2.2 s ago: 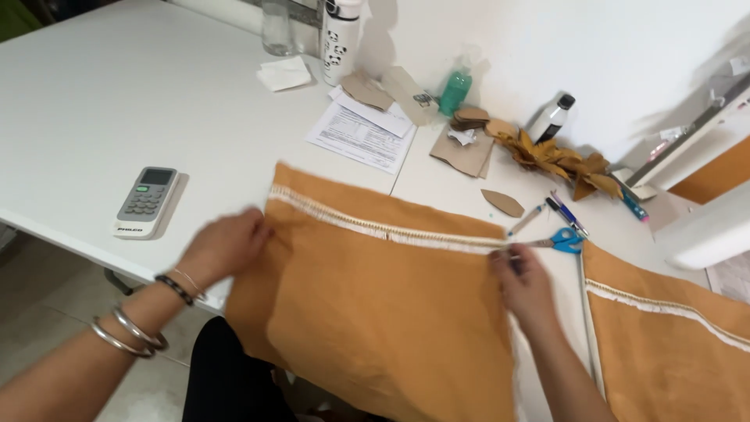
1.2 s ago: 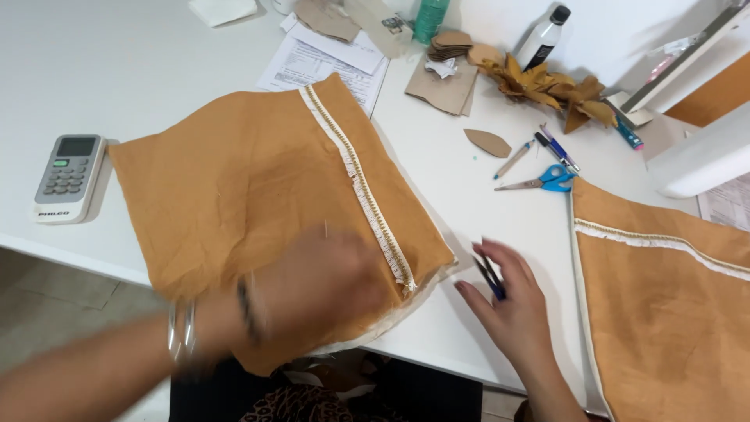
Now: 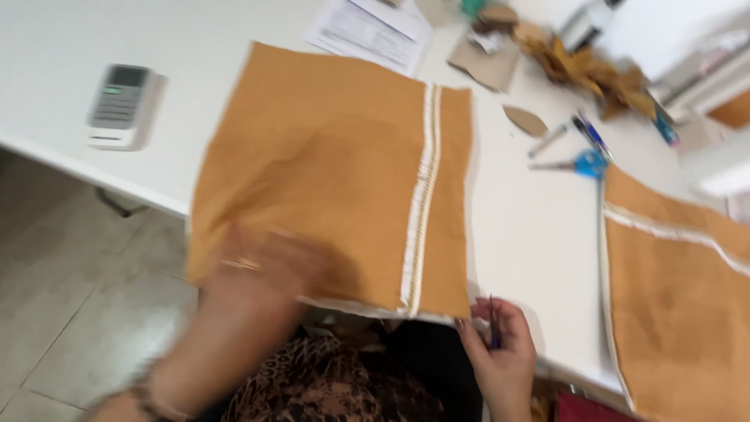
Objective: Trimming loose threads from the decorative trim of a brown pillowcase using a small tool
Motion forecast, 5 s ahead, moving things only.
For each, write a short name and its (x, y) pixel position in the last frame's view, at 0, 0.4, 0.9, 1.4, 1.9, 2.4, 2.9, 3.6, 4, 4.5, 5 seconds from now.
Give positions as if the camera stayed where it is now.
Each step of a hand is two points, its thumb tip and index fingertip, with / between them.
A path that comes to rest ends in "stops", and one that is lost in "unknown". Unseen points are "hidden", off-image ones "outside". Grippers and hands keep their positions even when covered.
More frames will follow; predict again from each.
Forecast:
brown pillowcase with white fringe trim: (340, 188) (344, 174) (369, 182) (365, 176) (359, 178) (356, 178) (356, 179) (359, 178) (377, 176) (364, 178) (359, 183)
small dark blue thread snips: (493, 326) (506, 330) (522, 343) (495, 362) (498, 361) (499, 361) (499, 362) (493, 363) (488, 336) (506, 374) (507, 351)
left hand: (297, 266)/(306, 244) (470, 295)/(477, 294) (487, 306)/(493, 304) (484, 307)/(490, 304) (478, 305)/(488, 303) (476, 305)/(487, 301) (476, 303)/(487, 301) (479, 307)/(487, 301) (477, 315)/(490, 308) (477, 313)/(486, 311) (470, 313)/(478, 309)
right hand: (462, 321)/(483, 302) (474, 317)/(494, 310) (504, 336)/(509, 325) (505, 350)/(474, 365) (507, 350)/(479, 365) (507, 351)/(481, 369) (507, 349)/(482, 367) (499, 352)/(484, 367) (494, 332)/(483, 359) (501, 360)/(489, 368) (477, 339)/(484, 332)

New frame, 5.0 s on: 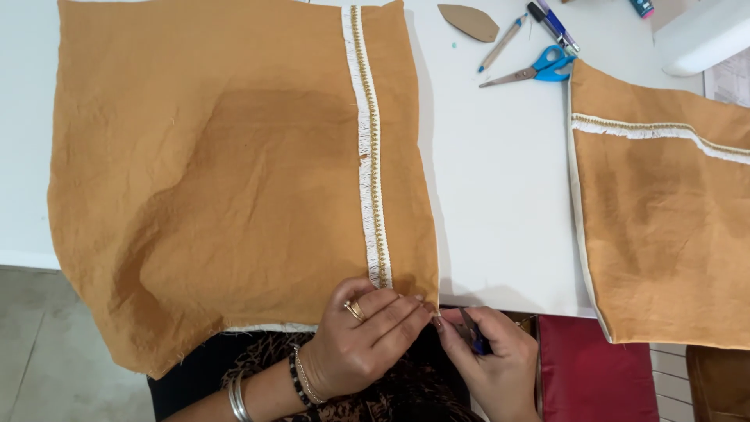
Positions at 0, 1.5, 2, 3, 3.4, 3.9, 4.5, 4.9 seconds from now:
small dark blue thread snips: (473, 333) (463, 360) (461, 358) (454, 351) (476, 357) (483, 343) (483, 354) (490, 337)
left hand: (417, 318)/(428, 309) (425, 309)/(437, 307) (424, 312)/(435, 309) (425, 327)/(437, 315) (426, 316)/(433, 312) (424, 313)/(429, 307) (449, 307)/(434, 305) (442, 304)/(432, 312)
right hand: (439, 324)/(445, 315) (466, 342)/(452, 382) (464, 341)/(455, 381) (453, 332)/(453, 372) (462, 348)/(456, 360) (445, 330)/(451, 333) (452, 331)/(459, 326) (458, 330)/(465, 323)

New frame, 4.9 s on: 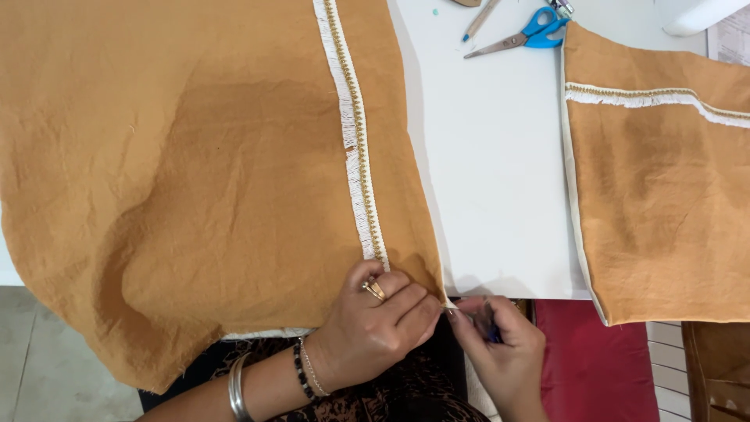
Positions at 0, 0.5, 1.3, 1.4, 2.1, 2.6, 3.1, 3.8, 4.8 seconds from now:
small dark blue thread snips: (489, 325) (466, 345) (464, 343) (463, 343) (464, 340) (473, 347) (499, 334) (485, 335) (477, 343)
left hand: (437, 299)/(428, 307) (431, 305)/(435, 305) (429, 308)/(437, 303) (430, 307)/(437, 302) (433, 315)/(437, 307) (432, 311)/(438, 309) (439, 313)/(439, 307) (440, 306)/(432, 306) (439, 305)/(451, 301)
right hand: (456, 319)/(463, 312) (473, 333)/(454, 363) (469, 326)/(456, 360) (469, 327)/(457, 360) (466, 320)/(461, 359) (486, 329)/(458, 364) (451, 333)/(469, 308) (463, 317)/(473, 317) (483, 323)/(466, 357)

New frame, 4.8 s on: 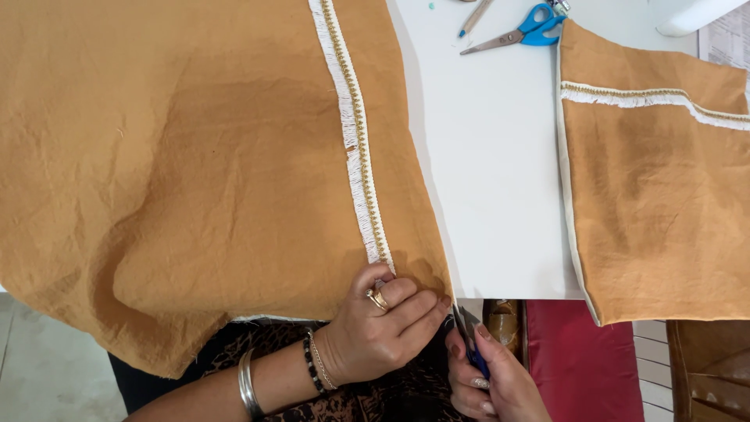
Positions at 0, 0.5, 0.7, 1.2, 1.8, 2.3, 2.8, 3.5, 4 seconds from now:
brown pillowcase with white fringe trim: (211, 162) (211, 163) (212, 163) (211, 165) (211, 164) (211, 168) (209, 168) (236, 164) (230, 165)
small dark blue thread snips: (470, 341) (468, 341) (467, 341) (462, 338) (493, 329) (478, 323) (486, 314) (497, 315) (497, 313)
left hand: (434, 307)/(446, 302) (434, 306)/(444, 303) (434, 312)/(444, 305) (434, 314)/(442, 307) (434, 309)/(439, 308) (434, 313)/(430, 312) (447, 305)/(438, 306) (480, 270)/(471, 277) (478, 269)/(467, 278)
right hand: (476, 321)/(459, 355) (477, 319)/(460, 354) (475, 320)/(458, 353) (469, 321)/(457, 357) (485, 340)/(461, 334) (452, 319)/(458, 306) (462, 311)/(466, 300) (514, 303)/(481, 322) (509, 297)/(483, 318)

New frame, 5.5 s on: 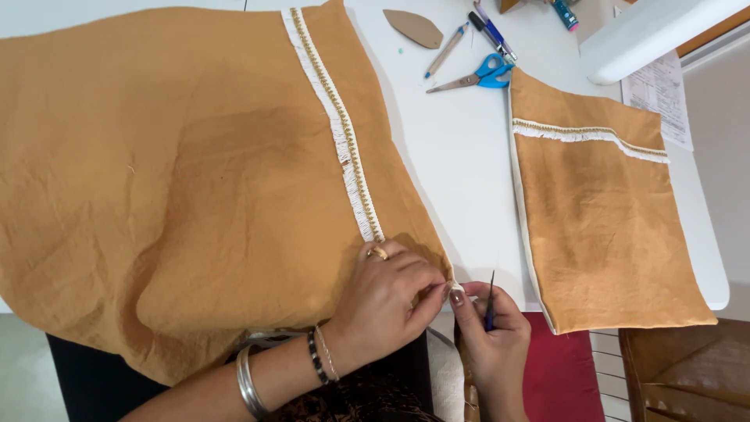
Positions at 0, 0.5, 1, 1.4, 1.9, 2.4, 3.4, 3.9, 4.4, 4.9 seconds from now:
small dark blue thread snips: (490, 305) (477, 320) (485, 333) (450, 351) (453, 345) (460, 344) (456, 342) (451, 334) (452, 336) (470, 337)
left hand: (443, 286)/(432, 293) (416, 303)/(410, 312) (433, 306)/(435, 310) (443, 304)/(430, 311) (442, 310)/(432, 314) (433, 308)/(437, 306) (423, 307)/(430, 302) (423, 306)/(430, 303) (421, 306)/(429, 304) (414, 323)/(421, 318)
right hand: (455, 294)/(458, 295) (449, 311)/(450, 312) (464, 321)/(466, 313) (457, 336)/(431, 356) (464, 330)/(437, 348) (465, 329)/(445, 354) (463, 326)/(441, 347) (453, 325)/(439, 353) (455, 324)/(444, 351) (433, 332)/(440, 320)

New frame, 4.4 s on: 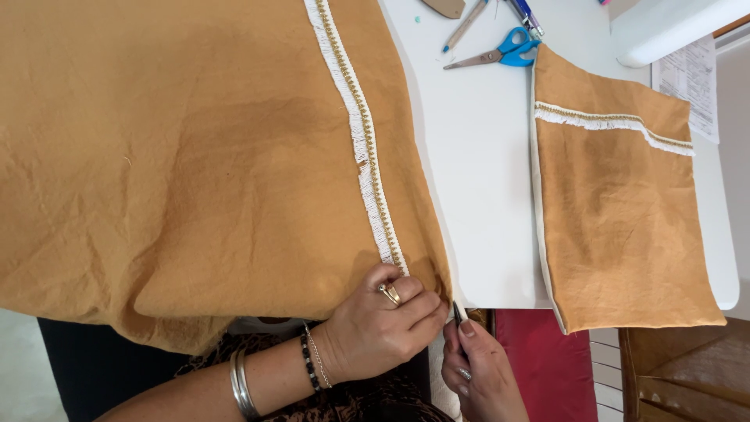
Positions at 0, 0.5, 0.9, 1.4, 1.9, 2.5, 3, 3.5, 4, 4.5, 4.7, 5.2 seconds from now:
small dark blue thread snips: (461, 332) (481, 336) (476, 339) (499, 321) (465, 347) (462, 339) stops
left hand: (434, 307)/(442, 304) (428, 327)/(435, 320) (417, 323)/(407, 323) (460, 312)/(448, 312) (460, 301)/(449, 310) stops
right hand: (464, 320)/(452, 347) (442, 330)/(450, 317) (440, 327)/(442, 320) (472, 313)/(475, 306) (486, 339)/(441, 350) (476, 326)/(442, 349) (480, 330)/(448, 354) (477, 328)/(444, 350) stops

